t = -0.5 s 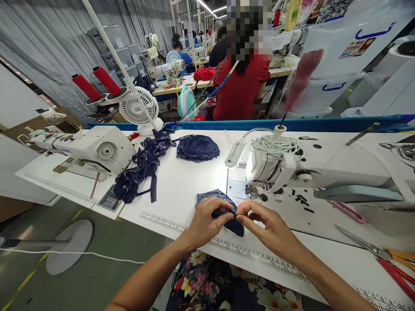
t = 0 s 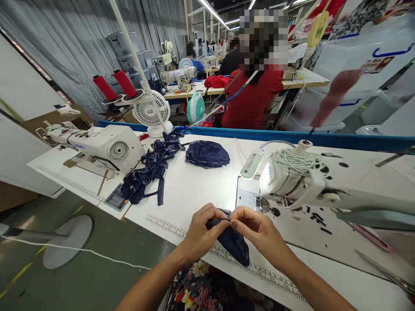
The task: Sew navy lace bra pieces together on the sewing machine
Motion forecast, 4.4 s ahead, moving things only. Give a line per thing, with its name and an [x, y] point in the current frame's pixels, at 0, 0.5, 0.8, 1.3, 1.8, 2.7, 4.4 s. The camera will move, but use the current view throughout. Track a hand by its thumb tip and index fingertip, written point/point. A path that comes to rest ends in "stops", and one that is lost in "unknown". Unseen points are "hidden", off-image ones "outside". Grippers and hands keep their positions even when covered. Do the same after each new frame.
navy satin bra cup piece: [231, 237] [183, 237] [182, 233] [191, 217] [219, 240] [225, 250] [217, 239]
navy patterned lace bra piece: [207, 154] [200, 153] [198, 153] [208, 205] [215, 212] [212, 215] [242, 229]
left hand: [227, 219]/[224, 224] [183, 212]/[184, 219] [183, 210]/[186, 215] [199, 196]/[201, 199] [232, 219]/[233, 223] [241, 222]/[238, 227] [242, 210]/[242, 213]
right hand: [231, 217]/[231, 223] [213, 157]/[210, 157] [209, 154]/[208, 155] [212, 189]/[211, 186] [243, 218]/[239, 220] [247, 228]/[244, 230] unknown

